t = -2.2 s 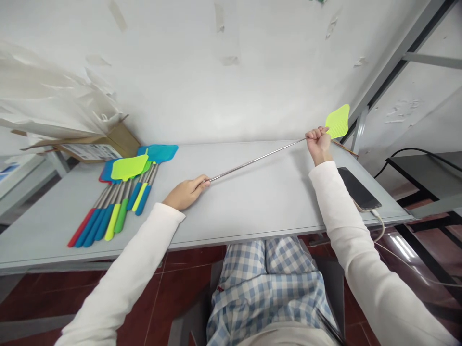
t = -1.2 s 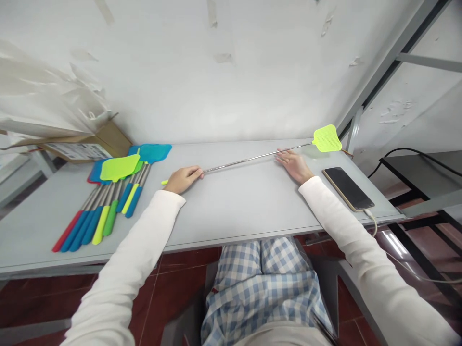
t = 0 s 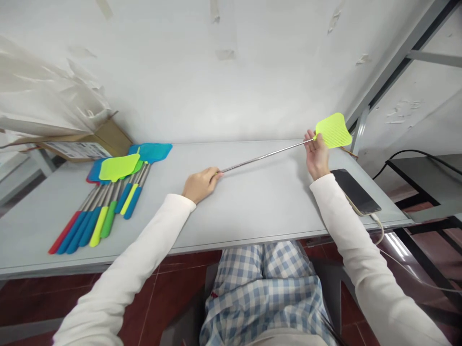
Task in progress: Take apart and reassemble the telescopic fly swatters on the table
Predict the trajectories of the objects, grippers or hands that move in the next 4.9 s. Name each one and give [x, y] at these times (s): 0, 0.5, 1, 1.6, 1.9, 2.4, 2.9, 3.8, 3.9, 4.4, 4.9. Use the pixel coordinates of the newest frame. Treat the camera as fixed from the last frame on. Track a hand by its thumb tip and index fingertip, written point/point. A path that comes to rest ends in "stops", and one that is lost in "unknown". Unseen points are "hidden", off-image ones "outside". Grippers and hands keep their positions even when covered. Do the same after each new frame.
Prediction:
yellow telescopic fly swatter: [273, 154] [253, 162] [246, 167] [102, 194] [93, 194] stops
blue telescopic fly swatter: [144, 176] [144, 176] [144, 176] [144, 176] [144, 176] [144, 176] [155, 173] [236, 172] [240, 171] [269, 162] [275, 164]
yellow-handled telescopic fly swatter: [140, 175] [140, 175] [140, 175] [140, 175] [140, 175] [140, 175] [150, 173] [226, 168] stops
left hand: [219, 174]/[218, 176] [235, 174]/[232, 180] [231, 184]/[232, 184] [90, 221]/[93, 221] [88, 210]/[92, 208] [132, 200]/[124, 194] [155, 194]/[148, 188] [223, 183]/[221, 181] [227, 182]/[224, 180] [257, 179]/[256, 176] [253, 179]/[249, 182]
right hand: [323, 131]/[317, 132] [262, 153]/[255, 154] [262, 152]/[254, 154] [259, 180]/[256, 183] [257, 183]/[254, 188] [257, 185]/[254, 189] [257, 185]/[254, 189] [256, 185]/[253, 189] [256, 184]/[251, 186] [276, 153]/[270, 152] [290, 151]/[289, 153]

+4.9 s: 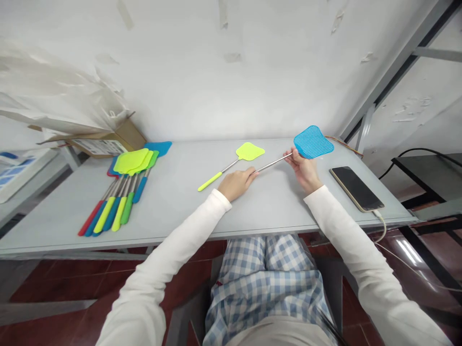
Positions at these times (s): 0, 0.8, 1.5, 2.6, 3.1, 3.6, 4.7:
blue telescopic fly swatter: [278, 161] [275, 160] [271, 161] [263, 155] [256, 157] [277, 148] [272, 153]
left hand: [257, 175]/[253, 178] [224, 186]/[220, 193] [206, 195]/[203, 201] [232, 180]/[225, 190] [248, 171]/[246, 178] [242, 179]/[239, 190] [213, 193]/[206, 203]
right hand: [292, 148]/[292, 151] [327, 133]/[328, 135] [335, 129]/[337, 127] [287, 133]/[287, 138] [268, 139]/[260, 146] [302, 118]/[301, 127] [335, 108]/[332, 107]

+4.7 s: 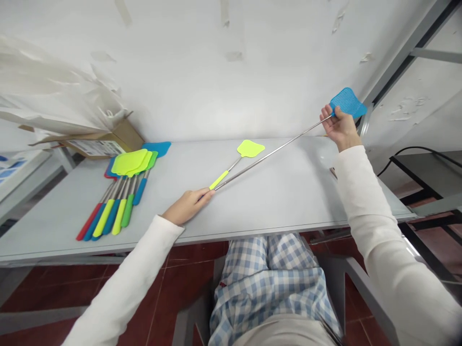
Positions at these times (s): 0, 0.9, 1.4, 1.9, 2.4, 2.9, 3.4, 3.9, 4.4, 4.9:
blue telescopic fly swatter: [274, 152] [218, 169] [163, 173] [185, 175] stops
blue telescopic fly swatter: [148, 172] [148, 172] [148, 172] [148, 172] [158, 167] [241, 159] [265, 164] [283, 157] [279, 148] [271, 151]
left hand: [216, 193]/[208, 203] [212, 186]/[205, 187] [164, 184]/[162, 185] [149, 190]/[140, 187] [156, 178]/[153, 179] [210, 187]/[217, 174] [256, 174]/[258, 180] [241, 190]/[239, 199] [235, 177]/[232, 185] [230, 169]/[229, 168]
right hand: [335, 107]/[332, 107] [244, 167]/[237, 163] [251, 176]/[245, 177] [251, 178]/[246, 179] [249, 180]/[246, 182] [254, 160]/[245, 158] [268, 148]/[259, 152] [316, 122]/[311, 124] [321, 112]/[317, 116] [318, 128]/[321, 133]

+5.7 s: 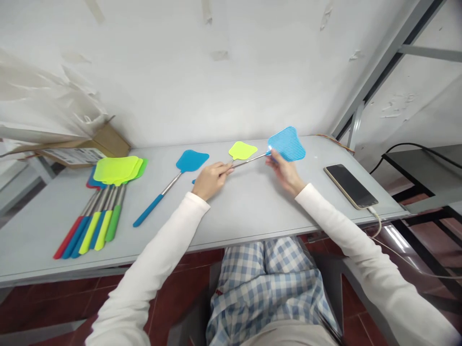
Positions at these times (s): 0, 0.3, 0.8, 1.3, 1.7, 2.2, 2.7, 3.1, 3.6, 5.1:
blue telescopic fly swatter: [254, 159] [253, 163] [256, 163] [267, 154] [261, 151] [277, 153] [278, 154] [268, 157] [264, 152] [175, 180]
left hand: [230, 169]/[234, 166] [239, 170]/[240, 166] [242, 173]/[243, 169] [209, 184]/[213, 179] [197, 187]/[201, 183] [224, 184]/[226, 180] [218, 194]/[221, 189] [204, 198]/[206, 193] [227, 185]/[228, 179] [167, 191]/[159, 183]
right hand: [272, 147]/[273, 150] [266, 155]/[263, 158] [263, 153]/[263, 152] [310, 130]/[312, 127] [328, 117]/[327, 114] [294, 124]/[294, 128] [308, 113]/[308, 120] [338, 109]/[329, 114] [296, 122]/[295, 123] [237, 184]/[229, 181]

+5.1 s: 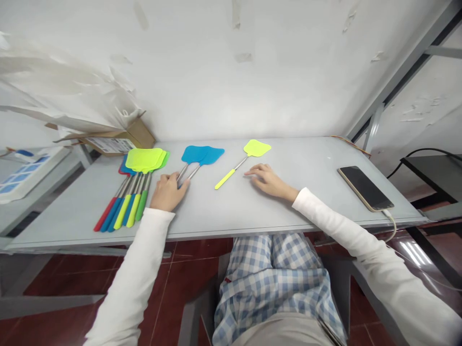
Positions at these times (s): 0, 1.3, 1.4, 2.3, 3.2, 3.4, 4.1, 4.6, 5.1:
yellow-handled telescopic fly swatter: [241, 162] [258, 154] [268, 151] [279, 152] [246, 158] [241, 172] [241, 166] [240, 168] [245, 166]
yellow mesh swatter head: [256, 148] [256, 124] [272, 121] [320, 128] [317, 124] [307, 139] [298, 155] [300, 156] [332, 127]
left hand: [188, 181]/[180, 174] [265, 183]/[260, 169] [266, 183]/[265, 170] [253, 172]/[250, 176] [202, 190]/[200, 194] [200, 193]/[196, 199] [222, 179]/[223, 176] [273, 155]/[268, 150] [277, 152]/[276, 149]
right hand: [252, 179]/[244, 175] [255, 164]/[260, 163] [259, 159]/[266, 160] [298, 123]/[286, 126] [301, 122]/[290, 133] [296, 128]/[284, 143] [301, 148]/[302, 164] [291, 161]/[310, 152] [338, 121]/[341, 118]

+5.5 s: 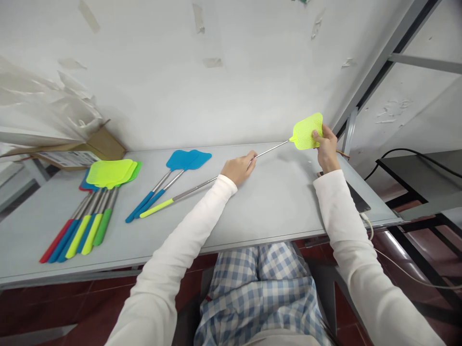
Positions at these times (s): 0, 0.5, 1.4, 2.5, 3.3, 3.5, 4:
yellow-handled telescopic fly swatter: [222, 176] [222, 176] [233, 172] [259, 160] [247, 161] [246, 160] [247, 164]
yellow mesh swatter head: [308, 132] [302, 134] [310, 133] [329, 127] [276, 135] [276, 135] [270, 145]
left hand: [255, 160]/[254, 159] [254, 162]/[254, 160] [257, 161]/[262, 164] [216, 186]/[213, 191] [241, 170]/[242, 176] [239, 167]/[239, 173] [241, 174]/[239, 174]
right hand: [315, 125]/[314, 122] [308, 130]/[306, 125] [313, 133]/[313, 126] [320, 121]/[303, 128] [257, 145]/[253, 144] [249, 154]/[244, 151] [257, 156]/[247, 156]

